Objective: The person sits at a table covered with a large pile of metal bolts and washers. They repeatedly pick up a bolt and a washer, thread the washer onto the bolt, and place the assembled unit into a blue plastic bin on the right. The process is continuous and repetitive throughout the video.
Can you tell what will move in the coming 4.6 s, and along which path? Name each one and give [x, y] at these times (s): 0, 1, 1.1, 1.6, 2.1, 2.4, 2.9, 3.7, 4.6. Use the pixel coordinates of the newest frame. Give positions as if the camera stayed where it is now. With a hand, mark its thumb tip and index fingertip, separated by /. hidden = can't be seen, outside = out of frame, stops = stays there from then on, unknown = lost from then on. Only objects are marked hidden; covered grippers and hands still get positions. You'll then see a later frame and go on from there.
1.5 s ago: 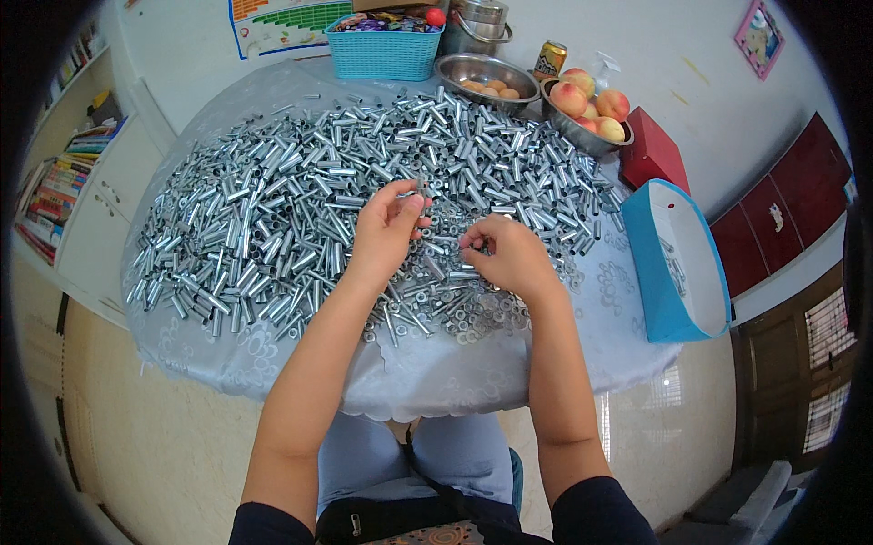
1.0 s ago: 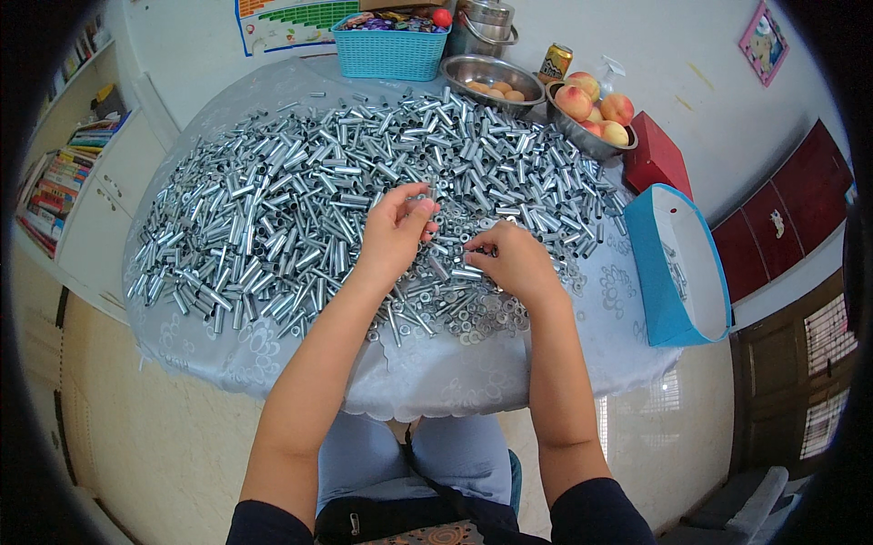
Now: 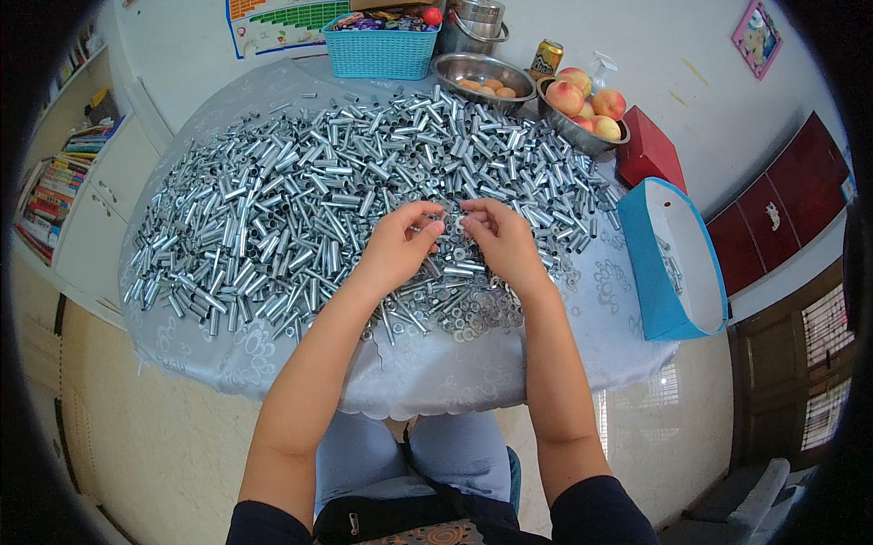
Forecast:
metal sleeve anchor bolt: [439, 215] [427, 205] [424, 202] [429, 205] [441, 213] [442, 217] [432, 205] [420, 203] [422, 204]
small lock washer: hidden hidden hidden [448, 231] [455, 204] [453, 206] hidden hidden hidden
left hand: [439, 227]/[442, 212] [429, 212]/[427, 202] [426, 209]/[425, 199] [430, 214]/[429, 203] [436, 223]/[436, 213] [439, 227]/[439, 217] [430, 215]/[430, 204] stops
right hand: [468, 223]/[464, 214] [467, 223]/[458, 208] [460, 239]/[454, 228] [458, 231]/[457, 224] [466, 208]/[464, 200] [462, 212]/[462, 202] [455, 218]/[450, 199] [445, 251]/[438, 242] [439, 251]/[434, 239]

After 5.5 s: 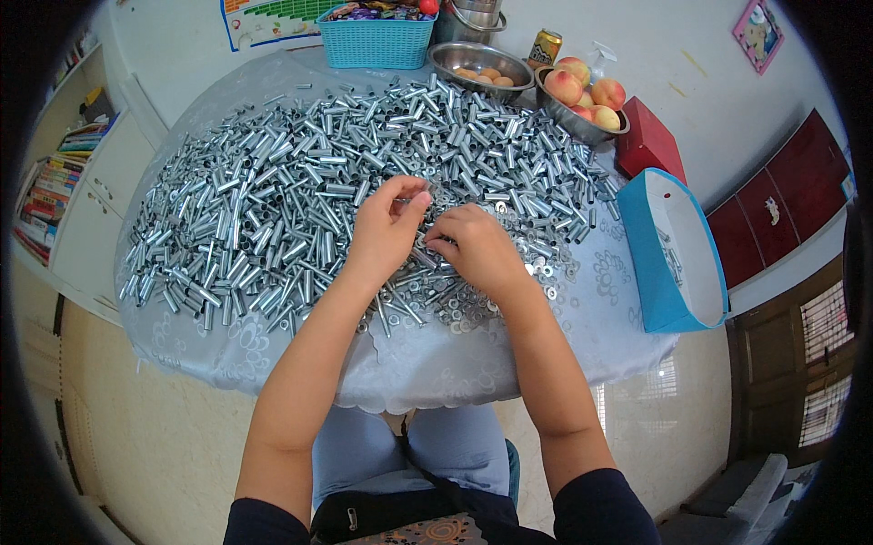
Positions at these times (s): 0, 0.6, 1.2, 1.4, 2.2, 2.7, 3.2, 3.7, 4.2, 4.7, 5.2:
metal sleeve anchor bolt: [420, 192] [422, 191] [435, 197] [442, 205] [443, 201] [448, 202] [447, 210] [453, 208] [443, 211] stops
small metal nut: hidden hidden [466, 185] [465, 186] [455, 192] [459, 198] [458, 206] [462, 204] [455, 204] stops
left hand: [426, 197]/[425, 187] [427, 199]/[426, 187] [434, 207]/[433, 196] [440, 216]/[440, 204] [439, 213]/[437, 202] [440, 217]/[440, 203] [441, 220]/[441, 203] [443, 217]/[444, 201] [436, 220]/[437, 207] [432, 216]/[433, 203] [432, 215]/[432, 203]
right hand: [438, 248]/[435, 238] [432, 258]/[435, 243] [466, 193]/[470, 185] [467, 193]/[469, 183] [464, 201]/[462, 187] [464, 203]/[463, 197] [461, 206]/[470, 223] [464, 204]/[472, 230] [455, 208]/[464, 201] stops

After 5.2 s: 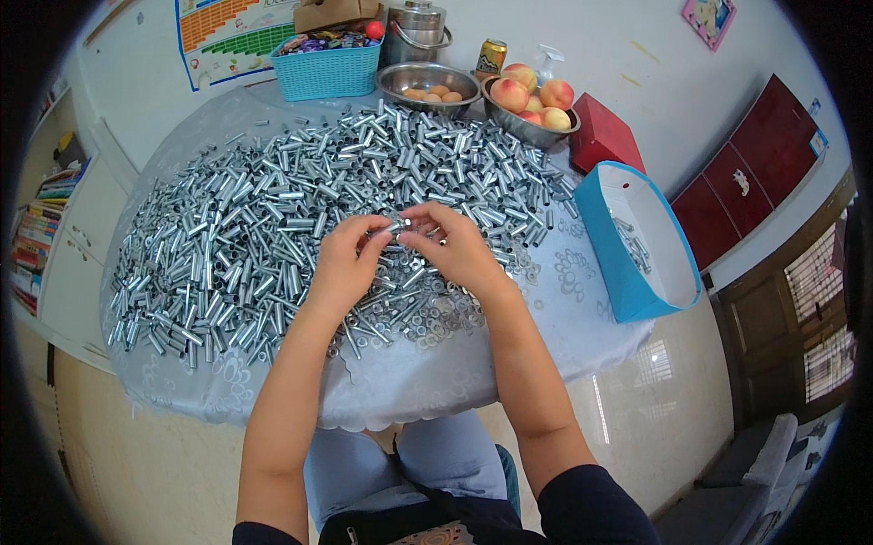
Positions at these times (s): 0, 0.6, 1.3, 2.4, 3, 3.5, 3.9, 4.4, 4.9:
metal sleeve anchor bolt: [394, 229] [396, 231] [400, 225] [401, 226] [404, 231] [401, 229] [397, 226] [393, 224] [406, 199]
right hand: [404, 232]/[411, 223] [410, 234]/[409, 219] [413, 227]/[413, 229] [412, 231]/[415, 239] [413, 234]/[420, 242] [410, 228]/[418, 239] [409, 229]/[416, 224] [408, 222]/[410, 239] [427, 195]/[419, 195]

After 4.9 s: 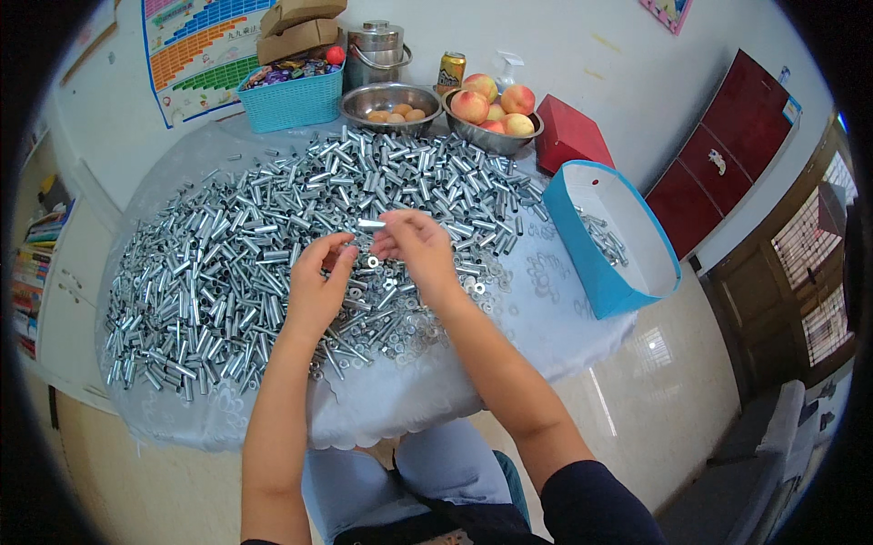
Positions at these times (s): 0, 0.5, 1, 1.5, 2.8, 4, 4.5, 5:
metal sleeve anchor bolt: [371, 223] [587, 158] hidden hidden hidden hidden hidden hidden
metal sleeve tube: hidden hidden [457, 228] [457, 228] [397, 235] [391, 246] stops
left hand: [351, 252]/[349, 239] [352, 257]/[353, 248] [352, 255]/[351, 245] [352, 264]/[348, 255] [354, 271]/[350, 254] [355, 288]/[358, 279] [352, 276]/[354, 261] [343, 254]/[337, 248]
right hand: [390, 217]/[383, 217] [587, 167]/[591, 165] [610, 217]/[616, 219] [439, 226]/[443, 218] [393, 248]/[395, 214] [375, 250]/[380, 241] stops

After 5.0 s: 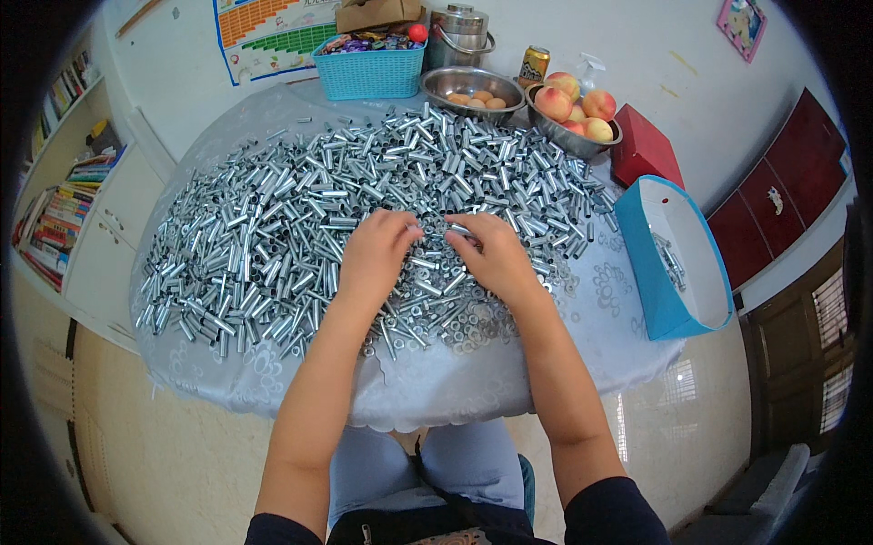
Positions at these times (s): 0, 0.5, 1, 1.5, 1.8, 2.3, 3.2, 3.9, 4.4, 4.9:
metal sleeve tube: [461, 230] [457, 232] [463, 219] [464, 221] [461, 228] [450, 235] [440, 228] [424, 208] stops
threaded metal bolt: [415, 226] [425, 225] [428, 220] [428, 217] [431, 220] [434, 228] [436, 228] [428, 209] stops
small metal washer: hidden hidden hidden hidden hidden hidden hidden hidden [450, 252] [445, 230]
left hand: [415, 231]/[410, 223] [404, 209]/[405, 210] [401, 208]/[402, 210] [399, 204]/[400, 205] [409, 209]/[410, 206] [426, 233]/[429, 226] [422, 227]/[426, 223] [407, 214]/[411, 208] stops
right hand: [453, 238]/[453, 221] [452, 242]/[447, 224] [455, 227]/[454, 213] [455, 231]/[455, 213] [452, 238]/[450, 223] [446, 246]/[446, 226] [446, 241]/[455, 221] [469, 255]/[456, 246] [461, 258]/[457, 247] [454, 241]/[450, 227]

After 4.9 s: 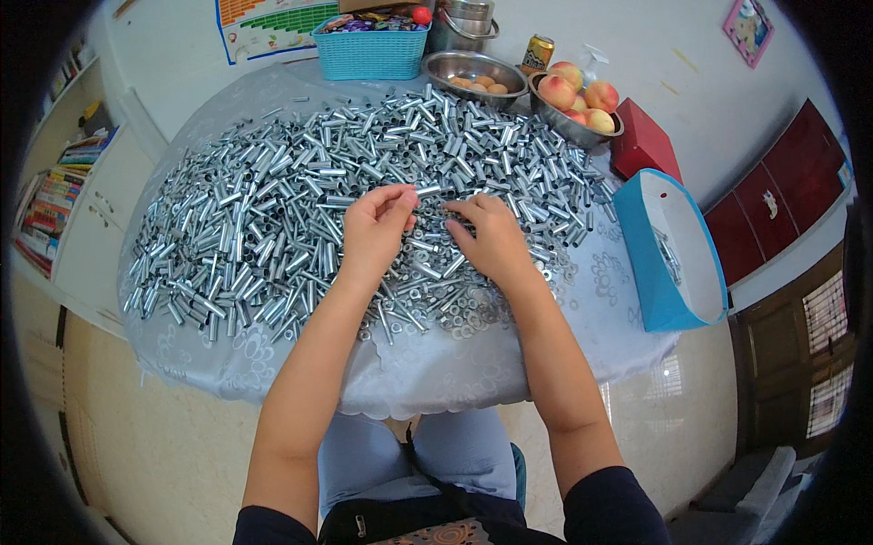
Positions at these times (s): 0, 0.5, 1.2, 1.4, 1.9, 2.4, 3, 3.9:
metal sleeve tube: [427, 191] [426, 192] [432, 201] [431, 198] [435, 200] stops
threaded metal bolt: [431, 191] [430, 192] [436, 201] stops
small metal washer: [446, 213] [444, 199] [455, 201] [455, 199] [463, 200] [458, 205] [460, 206] [450, 203]
left hand: [409, 195]/[414, 189] [409, 195]/[412, 190] [416, 202]/[418, 199] stops
right hand: [454, 224]/[451, 210] [449, 207]/[453, 200] [459, 205]/[466, 207] [460, 205]/[463, 205] [468, 200]/[461, 203] [467, 203]/[458, 211] [469, 204]/[457, 213] [453, 212]/[453, 194]

